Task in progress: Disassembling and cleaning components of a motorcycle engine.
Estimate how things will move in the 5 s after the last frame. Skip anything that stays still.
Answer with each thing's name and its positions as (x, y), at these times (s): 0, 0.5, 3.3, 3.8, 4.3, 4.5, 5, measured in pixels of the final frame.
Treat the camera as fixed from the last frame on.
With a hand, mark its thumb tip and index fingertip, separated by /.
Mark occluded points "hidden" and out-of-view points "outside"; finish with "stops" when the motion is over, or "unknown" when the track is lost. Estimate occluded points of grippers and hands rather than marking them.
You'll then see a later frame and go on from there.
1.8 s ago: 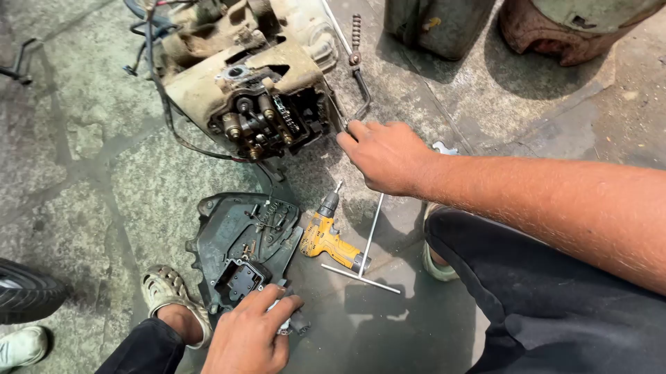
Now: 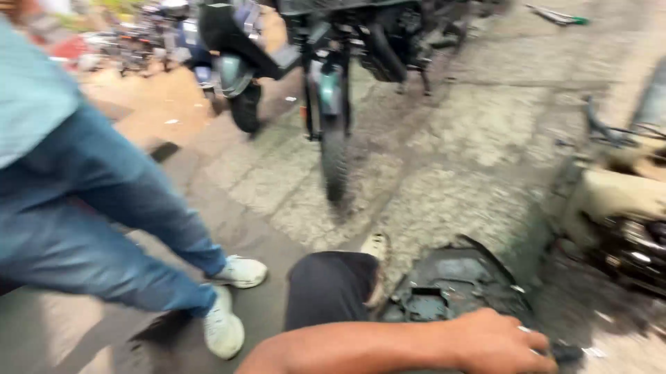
light blue rag: (541, 348) (494, 336) hidden (478, 247) (497, 265) (504, 271) (427, 243)
left hand: (512, 369)/(530, 356) (469, 353)/(492, 351) unknown

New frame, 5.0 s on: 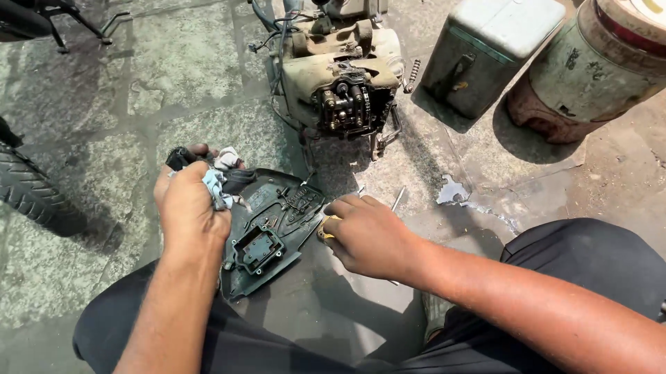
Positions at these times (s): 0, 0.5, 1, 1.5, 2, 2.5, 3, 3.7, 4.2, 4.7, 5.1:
light blue rag: (216, 179) (310, 229) (374, 264) (375, 267) (379, 268) (379, 268) (336, 261) (342, 288) (354, 279) (353, 281) (367, 296)
small beige plastic duct with round grille: hidden (411, 96) (411, 96) (414, 106) (417, 102) (404, 111) (397, 153) (431, 210) (445, 221) (371, 229) (276, 214)
left hand: (209, 166)/(200, 150) (355, 261)/(360, 255) (374, 269)/(378, 260) (373, 272)/(376, 261) (375, 273)/(379, 266) (374, 272)/(378, 266) (373, 282)/(376, 271) (380, 315)/(378, 310) (383, 311)/(378, 307) (390, 329)/(384, 320) (406, 329)/(399, 328)
right hand: (330, 246)/(329, 236) (392, 181)/(386, 165) (467, 86)/(455, 99) (429, 87)/(418, 97) (432, 81)/(423, 88) (416, 88)/(416, 97) (402, 156)/(405, 138) (420, 196)/(414, 187) (434, 231)/(438, 208) (343, 219)/(341, 218) (252, 208)/(263, 199)

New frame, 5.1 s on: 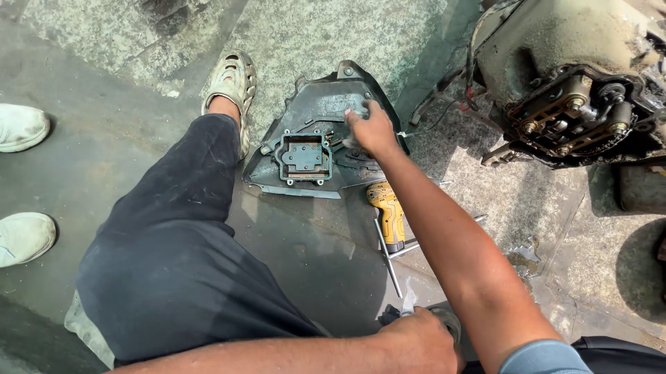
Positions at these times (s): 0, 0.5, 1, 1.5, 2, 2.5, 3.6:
light blue rag: (406, 306) (394, 295) (411, 277) (418, 315) (423, 318) (409, 274) (401, 268)
dusty beige plastic engine shroud: (608, 137) (608, 137) (608, 137) (618, 160) (610, 184) (488, 225) (572, 208)
left hand: outside/(419, 363) (420, 364)/(411, 350) (418, 334)/(423, 325) (414, 320)/(418, 314) (420, 319)/(425, 312) (417, 344)/(427, 330) (415, 330)/(421, 321)
right hand: (348, 116)/(362, 112) (557, 224)/(549, 216) (570, 214)/(570, 206) (592, 220)/(577, 223) (575, 221)/(557, 235) (478, 231)/(465, 243) (536, 213)/(538, 222)

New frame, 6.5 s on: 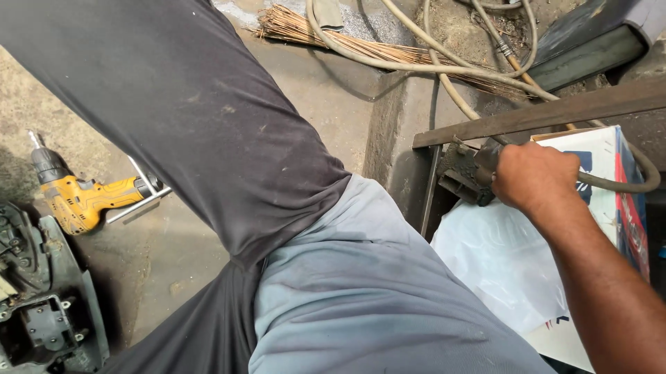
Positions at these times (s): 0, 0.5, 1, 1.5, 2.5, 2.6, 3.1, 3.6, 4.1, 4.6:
dusty beige plastic engine shroud: (468, 171) (430, 158) hidden hidden hidden hidden hidden hidden hidden hidden
right hand: (498, 180)/(513, 176) (445, 117)/(451, 119) (138, 92)/(98, 76) outside outside outside outside outside outside outside

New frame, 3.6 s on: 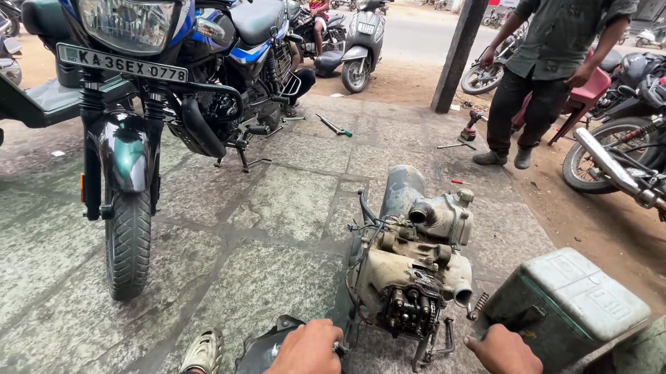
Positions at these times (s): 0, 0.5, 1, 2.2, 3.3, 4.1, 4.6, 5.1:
light blue rag: hidden (354, 337) (339, 339) (344, 340) (293, 311) (293, 288) (281, 273) (270, 260)
left hand: (325, 361)/(335, 347) (350, 325)/(351, 316) (339, 327)/(336, 325) (317, 312)/(339, 319) (293, 300)/(286, 298) (289, 274)/(288, 280) (287, 236)/(287, 246) (277, 261)/(278, 254)
right hand: (470, 342)/(493, 342) (354, 356)/(352, 331) (352, 359)/(344, 349) (360, 366)/(349, 319) outside outside outside outside

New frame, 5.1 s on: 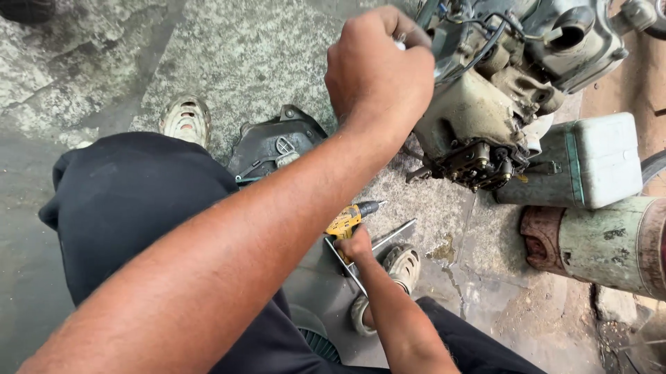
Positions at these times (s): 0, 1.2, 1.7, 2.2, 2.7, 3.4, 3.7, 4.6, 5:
yellow cordless drill: (344, 223) (455, 83) (460, 91) outside outside outside outside outside (369, 2)
light blue rag: (402, 45) (402, 123) (517, 89) (599, 241) (535, 259) (544, 263) (548, 249) (550, 105) (553, 102)
left hand: (414, 55)/(426, 45) (414, 47)/(460, 58) (501, 47)/(521, 50) outside outside outside outside outside outside
right hand: (336, 239)/(357, 225) (495, 89)/(472, 73) (572, 109)/(530, 43) (610, 240)/(613, 216) (542, 262)/(543, 249) (552, 264)/(557, 256) (560, 253)/(564, 241) (548, 103)/(558, 94) (551, 107)/(558, 99)

